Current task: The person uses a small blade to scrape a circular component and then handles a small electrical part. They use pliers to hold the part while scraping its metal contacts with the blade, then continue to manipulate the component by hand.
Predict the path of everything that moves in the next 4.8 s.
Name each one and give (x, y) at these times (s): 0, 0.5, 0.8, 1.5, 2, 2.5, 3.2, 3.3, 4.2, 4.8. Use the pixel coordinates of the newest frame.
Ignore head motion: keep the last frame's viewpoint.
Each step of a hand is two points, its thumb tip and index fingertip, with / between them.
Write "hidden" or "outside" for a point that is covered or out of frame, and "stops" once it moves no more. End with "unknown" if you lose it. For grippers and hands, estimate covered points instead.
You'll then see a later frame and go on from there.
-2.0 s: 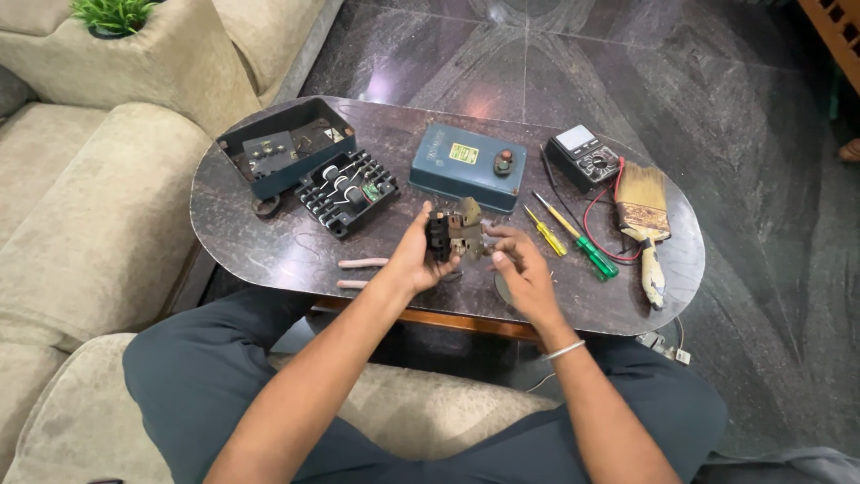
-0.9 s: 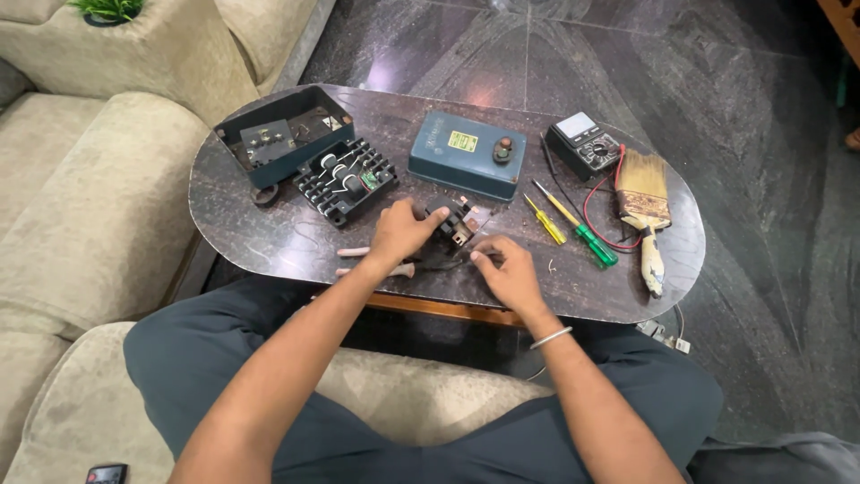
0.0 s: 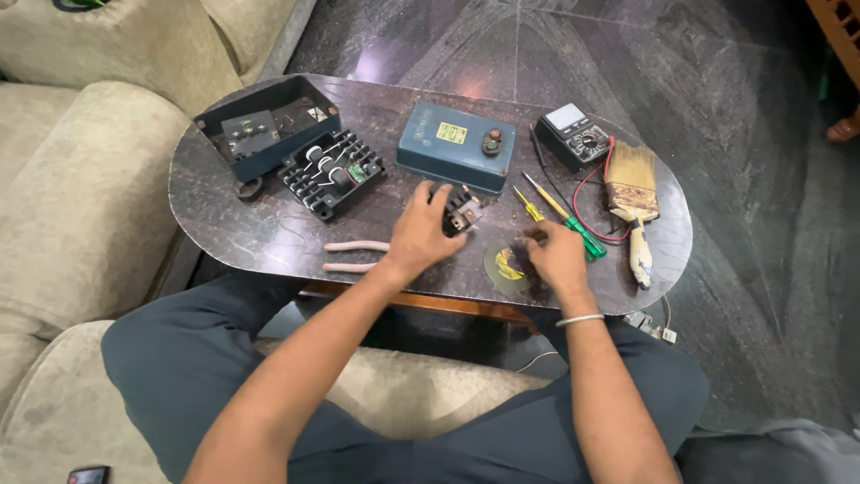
black contactor block with metal contacts: (458, 212) (430, 212) (418, 203) (422, 198) (420, 194) (421, 187) (421, 187) (422, 188) (413, 191) (413, 191)
tiny metal spring: hidden hidden hidden hidden (485, 202) (522, 199) (496, 191) (484, 194) (464, 216) (461, 212)
left hand: (464, 238)/(448, 183) (423, 236)/(446, 185) (397, 214)/(433, 180) (408, 176)/(412, 158) (393, 184)/(394, 178) (423, 182)/(421, 176) (410, 194)/(410, 188) (412, 194)/(411, 188) (461, 223)/(469, 214) (454, 221)/(467, 214)
right hand: (528, 239)/(530, 229) (538, 248)/(533, 240) (525, 220)/(521, 212) (525, 213)/(529, 209) (499, 207)/(495, 199) (526, 205)/(523, 201) (502, 202)/(498, 191) (492, 207)/(486, 194) (469, 220)/(465, 204) (465, 213)/(467, 203)

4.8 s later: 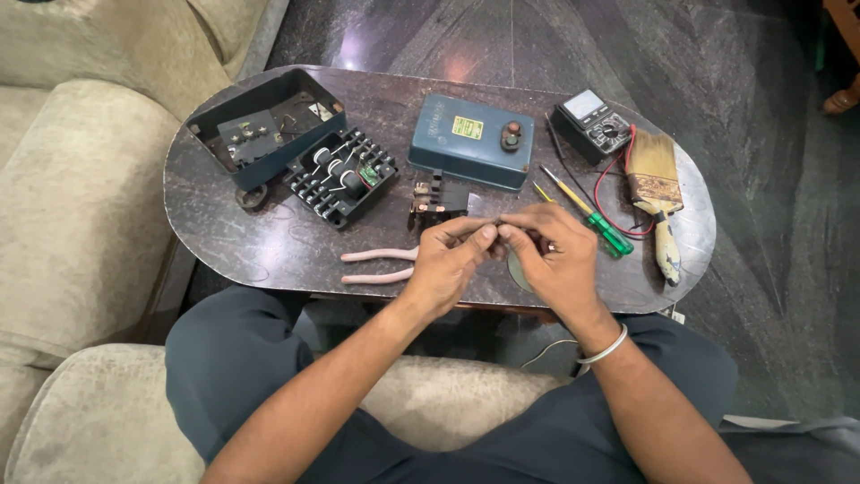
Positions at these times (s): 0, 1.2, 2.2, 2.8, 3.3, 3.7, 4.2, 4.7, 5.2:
left hand: (487, 233)/(499, 224) (486, 235)/(490, 225) (474, 231)/(475, 217) (474, 229)/(481, 218) (468, 224)/(480, 216) (477, 230)/(485, 223) (483, 237)/(487, 229) stops
right hand: (505, 228)/(507, 217) (526, 218)/(514, 233) (511, 226)/(502, 215) (500, 236)/(496, 219) (514, 223)/(506, 207) (500, 236)/(494, 227) (498, 236)/(496, 226) (502, 244)/(508, 238) (498, 250)/(508, 244)

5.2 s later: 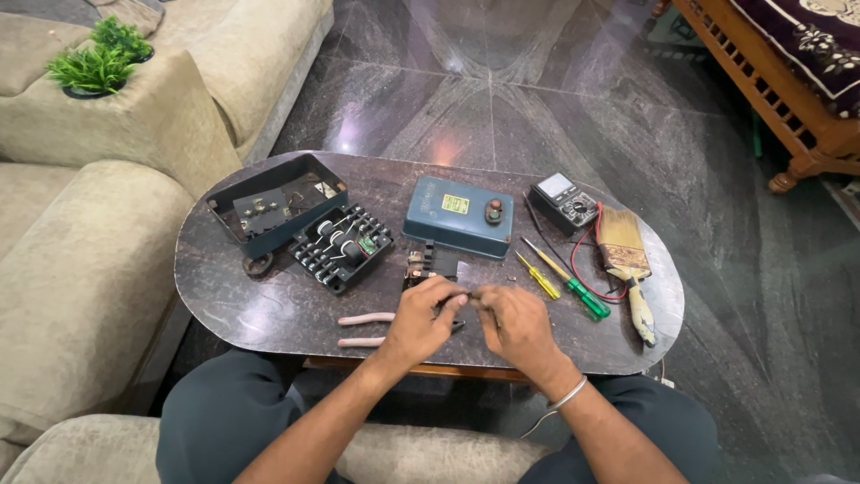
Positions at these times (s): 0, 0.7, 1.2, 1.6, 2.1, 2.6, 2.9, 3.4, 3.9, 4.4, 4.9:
black contactor block with metal contacts: (430, 265) (430, 265) (430, 265) (430, 265) (430, 265) (430, 265) (430, 265) (430, 265) (430, 266) (431, 271) (448, 275)
tiny metal spring: (472, 294) (468, 294) (470, 302) (467, 296) (460, 300) (460, 301) (461, 308) (480, 293) (488, 284) (486, 284) (475, 283)
left hand: (463, 299)/(467, 292) (463, 301)/(466, 291) (466, 309)/(471, 304) (460, 304)/(462, 295) (450, 318)/(454, 303) (459, 313)/(458, 302) (458, 318)/(452, 317) (443, 288)/(437, 270) (440, 294)/(407, 248) (432, 291)/(415, 259) (448, 293)/(435, 273)
right hand: (478, 307)/(486, 301) (474, 301)/(491, 297) (479, 302)/(492, 291) (474, 301)/(472, 295) (469, 303)/(462, 303) (468, 305)/(462, 306) (467, 312)/(463, 312) (482, 297)/(481, 297) (489, 286)/(488, 288) (487, 287)/(487, 287) (478, 287)/(478, 285)

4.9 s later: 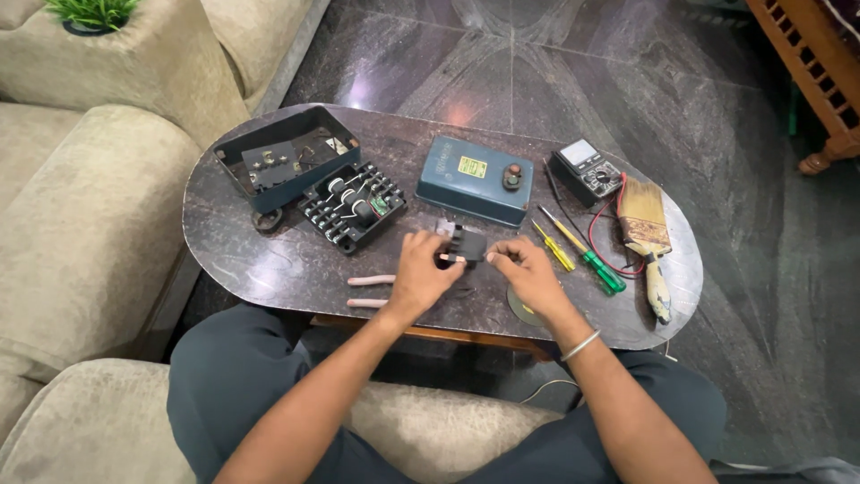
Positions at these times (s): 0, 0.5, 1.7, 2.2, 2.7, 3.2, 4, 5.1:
black contactor block with metal contacts: (462, 245) (472, 250) (481, 252) (483, 251) (484, 250) (483, 248) (486, 249) (473, 252)
left hand: (460, 264)/(448, 242) (484, 273)/(473, 246) (484, 277)/(474, 248) (484, 277)/(477, 249) (479, 271)/(476, 246) (476, 267)/(473, 246) (473, 256)/(474, 248) (477, 255)/(477, 246)

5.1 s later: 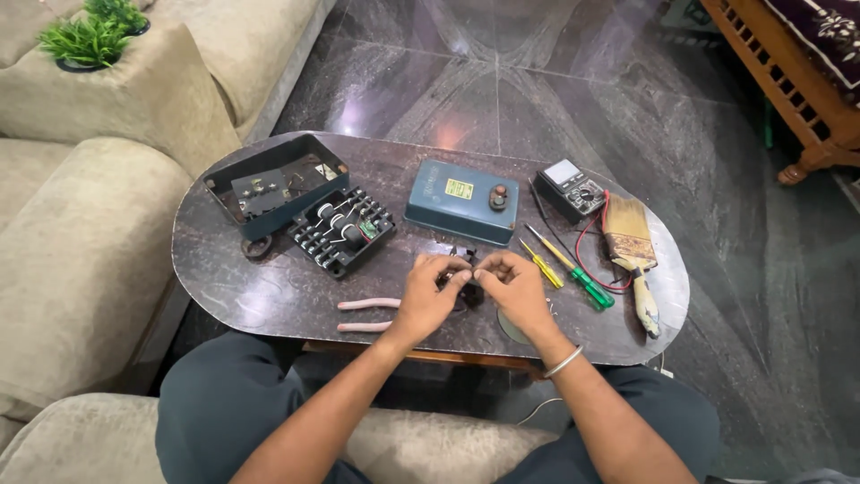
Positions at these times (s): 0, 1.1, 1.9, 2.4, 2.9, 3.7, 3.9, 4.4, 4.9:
left hand: (467, 276)/(467, 267) (449, 267)/(451, 262) (452, 268)/(455, 264) (453, 267)/(455, 269) (451, 267)/(454, 268) (457, 273)/(460, 271) stops

